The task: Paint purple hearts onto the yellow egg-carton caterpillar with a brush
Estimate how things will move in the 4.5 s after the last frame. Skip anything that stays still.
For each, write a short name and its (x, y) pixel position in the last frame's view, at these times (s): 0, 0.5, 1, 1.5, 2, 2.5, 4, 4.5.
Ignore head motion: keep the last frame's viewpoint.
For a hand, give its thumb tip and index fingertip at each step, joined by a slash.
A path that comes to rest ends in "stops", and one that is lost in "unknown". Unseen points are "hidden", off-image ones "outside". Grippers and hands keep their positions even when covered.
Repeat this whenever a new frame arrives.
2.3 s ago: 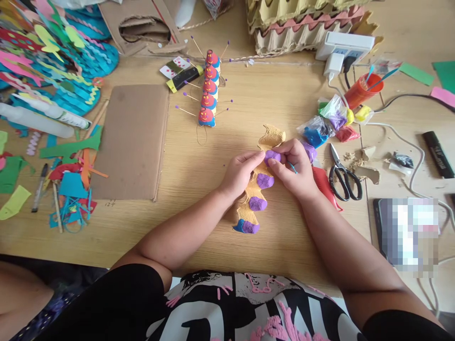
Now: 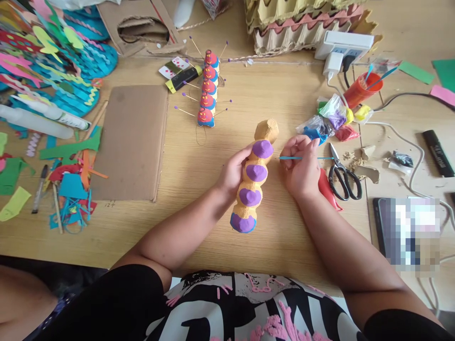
thin blue brush tool: (290, 158) (293, 157) (297, 152) (295, 154) (295, 156) stops
left hand: (249, 133)/(259, 155) (254, 138)/(258, 152) (256, 140)/(264, 149) (257, 138)/(270, 148) (258, 144)/(267, 145) (259, 144)/(266, 146) (256, 143)/(261, 144) (256, 145)/(269, 148)
right hand: (315, 137)/(285, 149) (271, 153)/(278, 154) (285, 145)/(287, 154) (281, 146)/(285, 159) (281, 148)/(284, 162) (279, 149)/(284, 161) (269, 155)/(278, 161) (270, 156)/(275, 160)

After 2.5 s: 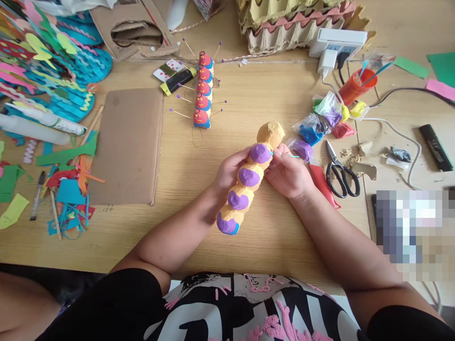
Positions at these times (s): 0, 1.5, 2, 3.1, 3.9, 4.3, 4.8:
thin blue brush tool: (292, 156) (290, 160) (290, 158) (290, 160) (290, 159) (290, 159) (308, 161)
left hand: (255, 144)/(261, 146) (251, 143)/(256, 144) (252, 145)/(264, 148) (251, 138)/(259, 149) (246, 135)/(257, 147) (253, 139)/(261, 149) (252, 140)/(254, 153)
right hand: (274, 148)/(280, 160) (264, 154)/(274, 161) (265, 155)/(271, 159) (267, 155)/(274, 161) (267, 155)/(276, 161) (266, 156)/(275, 162) (292, 142)/(277, 143)

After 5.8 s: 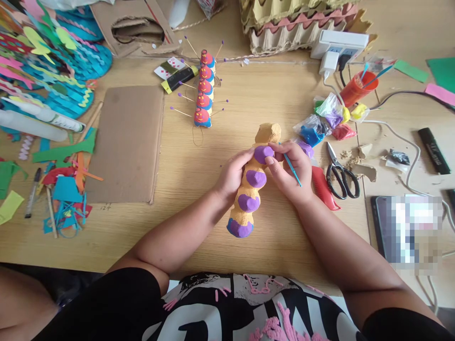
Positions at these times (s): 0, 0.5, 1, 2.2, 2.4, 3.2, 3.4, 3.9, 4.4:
right hand: (261, 158)/(266, 150) (259, 161)/(269, 155) (264, 159)/(267, 155) (266, 158)/(266, 155) (268, 158)/(267, 154) (278, 154)/(268, 151) (277, 153)/(268, 152) (265, 160)/(269, 154) (267, 157)/(267, 155)

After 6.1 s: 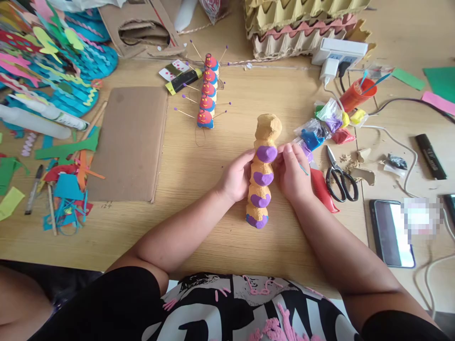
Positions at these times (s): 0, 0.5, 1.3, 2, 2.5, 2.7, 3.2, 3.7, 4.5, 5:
yellow and purple egg-carton caterpillar: (263, 173) (270, 176) (270, 178) (266, 177) (271, 177) (273, 178) (269, 178) (269, 173) (254, 189) (254, 189)
thin blue brush tool: (304, 168) (308, 167) (303, 167) (298, 167) (300, 165) (300, 166) (297, 166) (298, 161) (302, 165) (304, 166)
small plastic bag of purple clay: (306, 152) (306, 152) (306, 152) (306, 152) (306, 152) (306, 152) (306, 152) (306, 152) (301, 149) (296, 157)
left hand: (254, 141)/(261, 153) (257, 144)/(261, 153) (262, 147)/(262, 155) (261, 143)/(264, 157) (275, 156)/(265, 160) (276, 160)/(261, 166) (271, 150)/(267, 158) (267, 146)/(254, 144) (246, 143)/(244, 138) (254, 147)/(254, 141)

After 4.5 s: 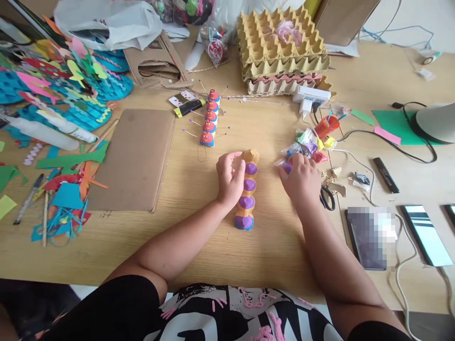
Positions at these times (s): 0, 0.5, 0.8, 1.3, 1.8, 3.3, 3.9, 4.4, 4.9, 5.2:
thin blue brush tool: (287, 179) (289, 180) (282, 187) (285, 187) (287, 185) (286, 190) (288, 193) (278, 199) (276, 204) (283, 198)
small plastic bag of purple clay: (286, 166) (283, 172) (273, 173) (275, 178) (273, 179) (277, 182) (268, 173) stops
left hand: (242, 160)/(239, 155) (248, 163)/(248, 159) (257, 170)/(258, 168) (262, 176)/(260, 171) (264, 177)/(260, 172) (261, 178)/(261, 177) (263, 179)/(260, 182) (261, 180)/(258, 186) (259, 180)/(255, 187) (256, 176)/(253, 181)
right hand: (279, 166)/(285, 165) (279, 174)/(282, 171) (267, 179)/(275, 176) (264, 183)/(274, 178) (271, 180)/(276, 178) (268, 186)/(274, 184) (265, 183)/(275, 184) (267, 179)/(267, 188) (264, 183)/(266, 193) (268, 181)/(270, 184)

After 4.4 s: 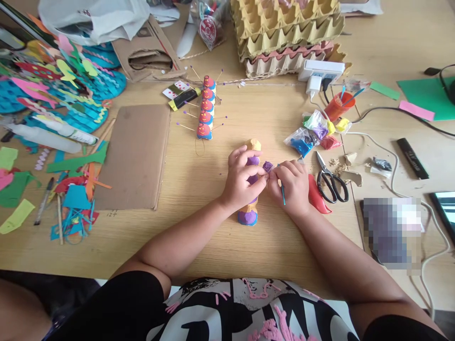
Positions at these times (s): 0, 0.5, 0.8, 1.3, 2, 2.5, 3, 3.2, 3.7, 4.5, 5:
thin blue brush tool: (283, 192) (280, 197) (288, 191) (287, 185) (291, 186) (292, 186) (294, 185) (294, 185) (298, 176) (302, 175) (300, 179)
small plastic bag of purple clay: (268, 169) (268, 169) (268, 167) (267, 171) (275, 166) (277, 172) (277, 172) (278, 173) (277, 164) (285, 166) (286, 170)
left hand: (264, 173)/(261, 178) (261, 172)/(257, 181) (258, 168)/(255, 173) (253, 163)/(252, 169) (264, 168)/(262, 168) (263, 169)/(262, 170) (264, 170)/(261, 170) (264, 170)/(261, 170) (264, 169)/(262, 169) (262, 166)/(263, 166) (270, 173)/(266, 167)
right hand: (270, 171)/(271, 181) (267, 175)/(270, 186) (270, 173)/(274, 176) (260, 182)/(265, 171) (265, 173)/(267, 158) (264, 175)/(272, 174) (267, 172)/(267, 170) (264, 174)/(270, 174) (278, 169)/(274, 168) (278, 168)/(280, 169) (277, 168)/(279, 170)

